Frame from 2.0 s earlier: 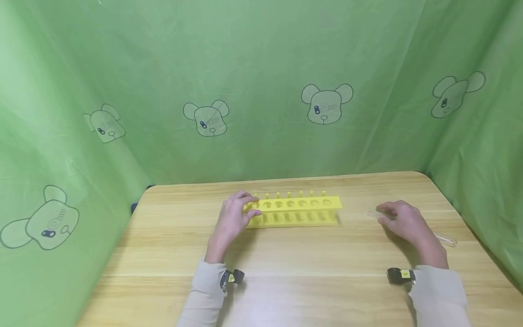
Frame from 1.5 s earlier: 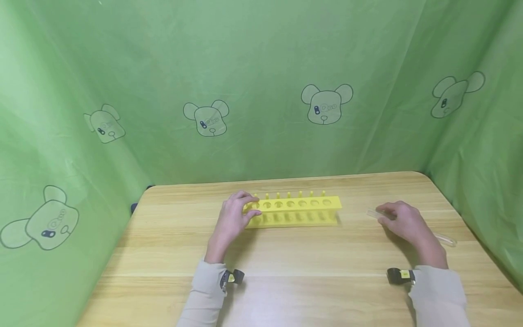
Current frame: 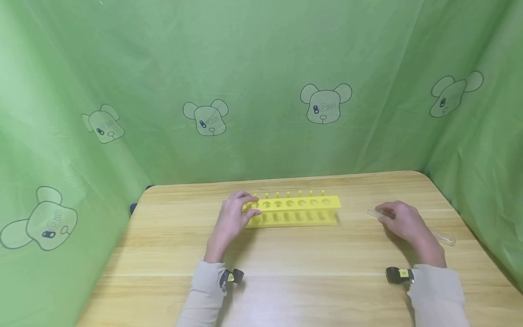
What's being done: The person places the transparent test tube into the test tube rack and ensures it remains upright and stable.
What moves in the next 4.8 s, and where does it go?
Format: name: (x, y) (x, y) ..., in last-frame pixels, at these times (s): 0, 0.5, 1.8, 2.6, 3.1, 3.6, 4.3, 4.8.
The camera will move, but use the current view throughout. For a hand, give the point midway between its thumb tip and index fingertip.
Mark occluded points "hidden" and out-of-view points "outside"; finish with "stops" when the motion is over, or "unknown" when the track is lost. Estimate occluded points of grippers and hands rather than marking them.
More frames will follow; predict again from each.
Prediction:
transparent test tube: (411, 227) (410, 227) (411, 222) (411, 217) (409, 214) (406, 210) (401, 205) (398, 200)
right hand: (388, 212) (389, 211) (393, 202) (397, 195) (399, 192) (401, 189) (402, 185) (404, 183)

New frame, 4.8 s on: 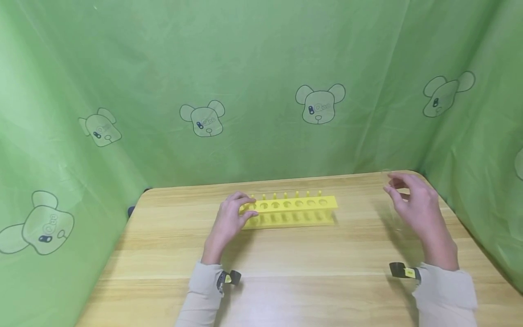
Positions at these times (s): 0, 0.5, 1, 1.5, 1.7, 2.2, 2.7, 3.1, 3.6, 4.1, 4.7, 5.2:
transparent test tube: (391, 199) (388, 195) (387, 191) (387, 188) (389, 187) (381, 186) (379, 185) (378, 183) (377, 182) (376, 179) (370, 178) (365, 178)
right hand: (398, 182) (398, 180) (400, 176) (404, 172) (404, 170) (396, 169) (395, 168) (394, 167) (393, 167) (391, 164) (385, 163) (380, 162)

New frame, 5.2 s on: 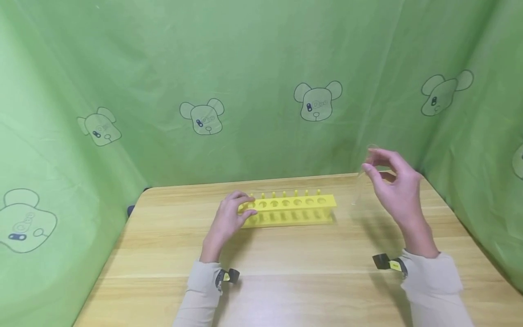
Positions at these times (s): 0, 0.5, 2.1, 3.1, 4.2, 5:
transparent test tube: (364, 175) (358, 174) (344, 170) (335, 169) (329, 169) (324, 170)
right hand: (378, 160) (372, 158) (358, 155) (350, 156) (341, 156) (337, 157)

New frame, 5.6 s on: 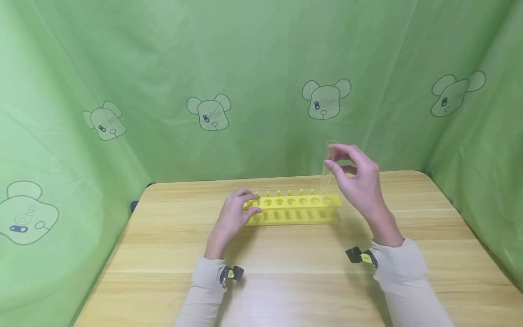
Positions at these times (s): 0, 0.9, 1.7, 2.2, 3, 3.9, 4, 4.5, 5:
transparent test tube: (327, 170) (321, 170) (316, 170) (314, 171) (308, 172) (304, 173) (304, 173) (299, 173) (296, 174)
right hand: (340, 156) (334, 156) (330, 157) (325, 158) (320, 158) (315, 159) (314, 159) (311, 159) (307, 159)

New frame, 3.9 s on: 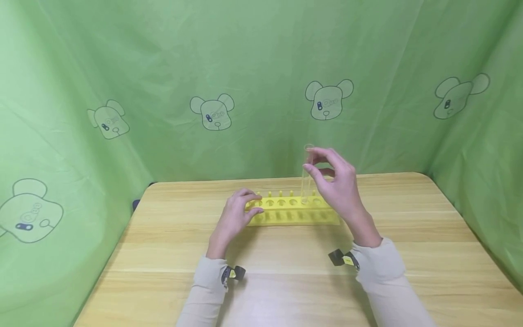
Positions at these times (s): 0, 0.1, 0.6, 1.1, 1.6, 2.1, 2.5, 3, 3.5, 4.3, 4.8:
transparent test tube: (306, 174) (306, 173) (302, 174) (299, 174) (296, 175) (294, 177) (293, 178) (293, 181) stops
right hand: (318, 160) (317, 159) (314, 159) (310, 160) (308, 160) (305, 162) (305, 164) (304, 165) (303, 166) stops

